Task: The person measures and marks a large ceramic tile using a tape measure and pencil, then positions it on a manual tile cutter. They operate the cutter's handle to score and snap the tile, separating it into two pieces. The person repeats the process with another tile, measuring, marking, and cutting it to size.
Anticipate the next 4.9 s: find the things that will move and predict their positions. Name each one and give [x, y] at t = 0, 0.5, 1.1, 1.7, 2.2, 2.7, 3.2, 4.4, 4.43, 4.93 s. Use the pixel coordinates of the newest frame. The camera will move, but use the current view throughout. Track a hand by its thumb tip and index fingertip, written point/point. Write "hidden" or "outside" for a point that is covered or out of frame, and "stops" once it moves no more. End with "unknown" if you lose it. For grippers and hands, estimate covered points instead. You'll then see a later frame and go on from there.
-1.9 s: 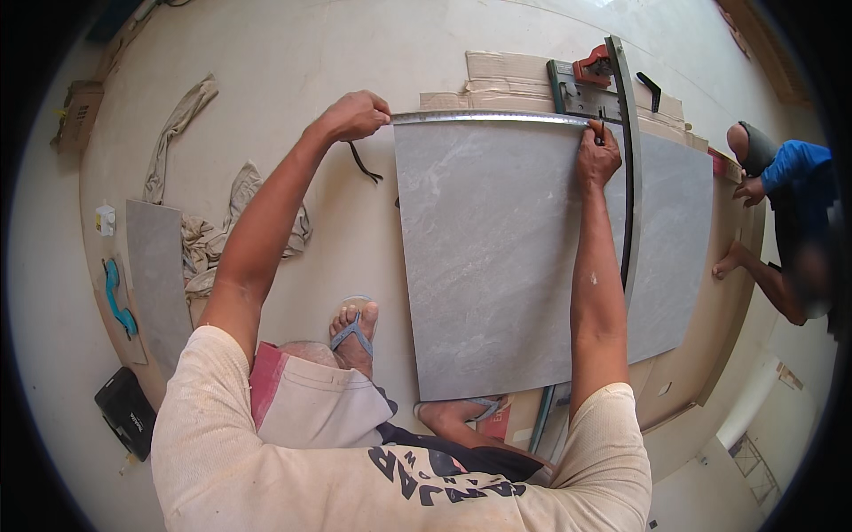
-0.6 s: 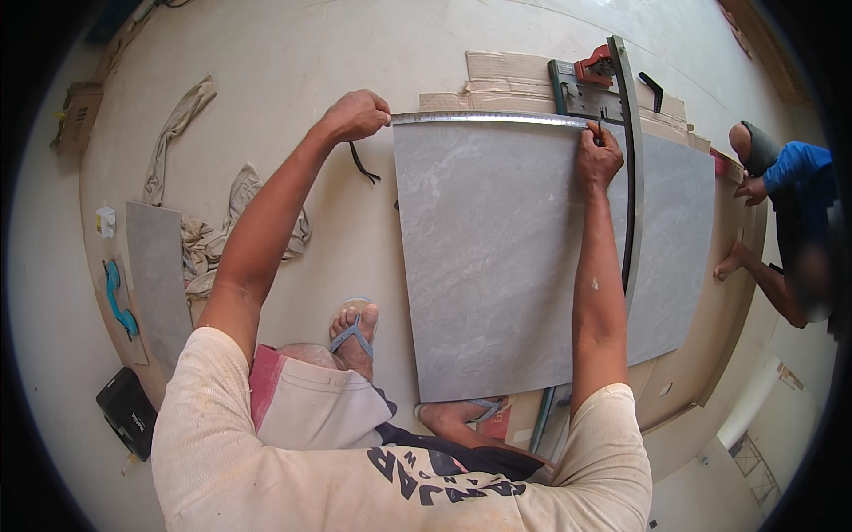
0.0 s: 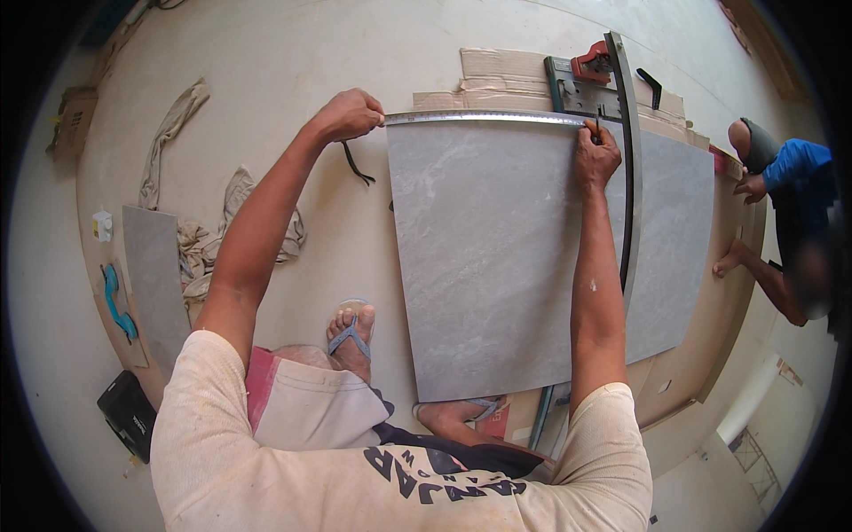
right hand: [587, 130]/[587, 122] [588, 129]/[588, 123] [587, 130]/[588, 122] [584, 124]/[583, 120] [585, 122]/[584, 118] [585, 124]/[584, 120] [581, 113]/[580, 109] [588, 136]/[588, 133] stops

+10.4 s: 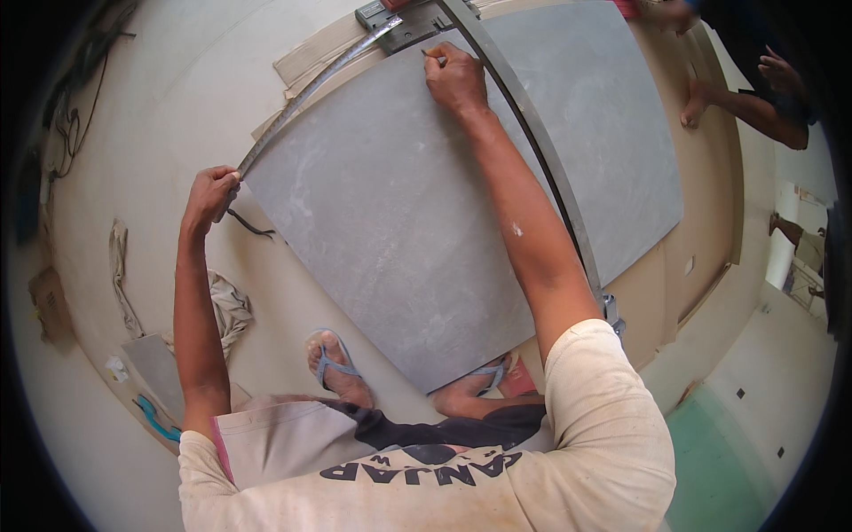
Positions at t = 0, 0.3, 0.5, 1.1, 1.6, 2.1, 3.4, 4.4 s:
tape measure: [226, 199] [226, 200] [227, 199] [224, 201] [228, 204] [228, 203] [314, 290] [405, 390]
pencil: [431, 56] [430, 53] [434, 57] [427, 53] [427, 51] [430, 53] [572, 300] [540, 314]
left hand: [237, 173]/[239, 183] [237, 174]/[238, 184] [238, 172]/[240, 182] [237, 174]/[240, 183] [237, 174]/[239, 184] [238, 174]/[241, 185] [327, 269]/[329, 276] [413, 373]/[417, 374]
right hand: [432, 59]/[431, 56] [430, 54]/[429, 52] [431, 60]/[429, 56] [428, 52]/[428, 49] [426, 53]/[424, 50] [430, 55]/[427, 52] [567, 303]/[564, 300] [534, 314]/[529, 317]

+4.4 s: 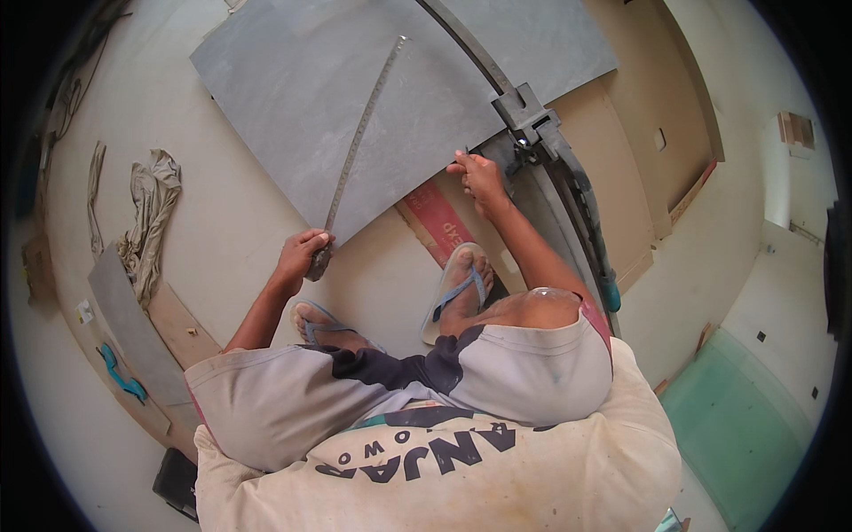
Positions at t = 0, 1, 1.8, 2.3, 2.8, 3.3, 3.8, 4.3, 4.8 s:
tape measure: [318, 261] [286, 261] [290, 260] [290, 260] [287, 265] stops
pencil: [466, 156] [444, 174] [481, 174] [479, 164] [471, 161] [465, 161] stops
left hand: [325, 235]/[332, 242] [292, 248]/[295, 257] [299, 254]/[300, 258] [298, 254]/[300, 256] [295, 254]/[295, 265] stops
right hand: [458, 155]/[456, 163] [439, 163]/[438, 178] [476, 166]/[474, 164] [486, 166]/[480, 156] [471, 163]/[471, 158] [464, 162]/[463, 159] stops

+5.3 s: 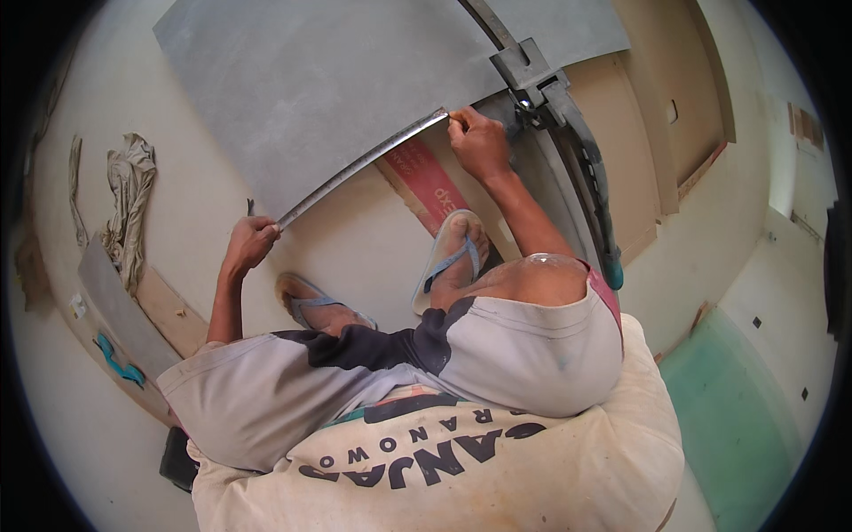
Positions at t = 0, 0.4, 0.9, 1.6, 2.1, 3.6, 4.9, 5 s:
tape measure: [265, 241] [263, 244] [264, 241] [263, 241] [266, 243] hidden [218, 220] [218, 220]
pencil: [457, 118] [452, 116] [457, 122] [454, 119] [459, 122] [417, 213] [431, 215] [431, 215]
large grey ceramic tile: [373, 32] [373, 32] [373, 32] [373, 32] [373, 32] [355, 30] outside outside
left hand: [275, 228]/[275, 240] [274, 226]/[275, 238] [273, 228]/[272, 240] [274, 228]/[273, 241] [275, 228]/[274, 240] [234, 154]/[226, 151] [224, 137]/[232, 151] [222, 140]/[232, 156]
right hand: [454, 122]/[454, 119] [449, 117]/[451, 114] [455, 125]/[455, 121] [454, 123]/[455, 122] [457, 123]/[457, 124] [419, 219]/[424, 214] [586, 48]/[586, 57] [584, 50]/[581, 59]

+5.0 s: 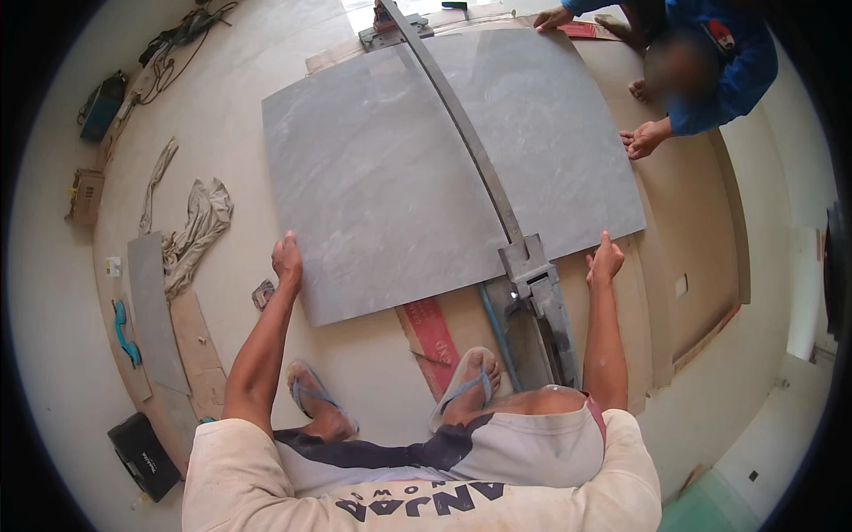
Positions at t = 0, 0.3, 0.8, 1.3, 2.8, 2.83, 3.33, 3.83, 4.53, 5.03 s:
large grey ceramic tile: [450, 158] [455, 159] [463, 156] stops
left hand: [289, 231]/[292, 246] [296, 235]/[297, 256] [319, 234]/[314, 255] [324, 234]/[319, 254] [310, 195]/[311, 215] [311, 195]/[311, 214] [317, 194]/[315, 212] stops
right hand: [605, 231]/[602, 238] [598, 229]/[597, 232] [614, 219]/[613, 219] [617, 215]/[616, 218] [619, 211]/[613, 210] stops

